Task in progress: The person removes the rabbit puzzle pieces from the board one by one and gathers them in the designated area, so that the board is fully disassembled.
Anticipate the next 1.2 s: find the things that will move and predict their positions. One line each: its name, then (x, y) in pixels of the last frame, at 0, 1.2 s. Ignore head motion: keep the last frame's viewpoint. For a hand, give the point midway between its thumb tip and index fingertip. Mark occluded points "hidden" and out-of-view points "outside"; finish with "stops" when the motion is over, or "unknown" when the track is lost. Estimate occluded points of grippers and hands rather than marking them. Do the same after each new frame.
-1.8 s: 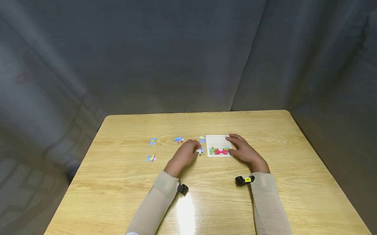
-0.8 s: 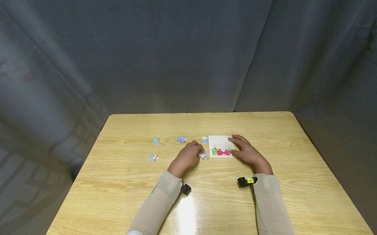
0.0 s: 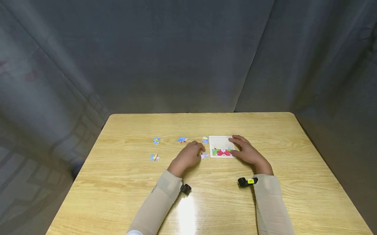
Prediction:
left hand: (203, 154) (219, 152)

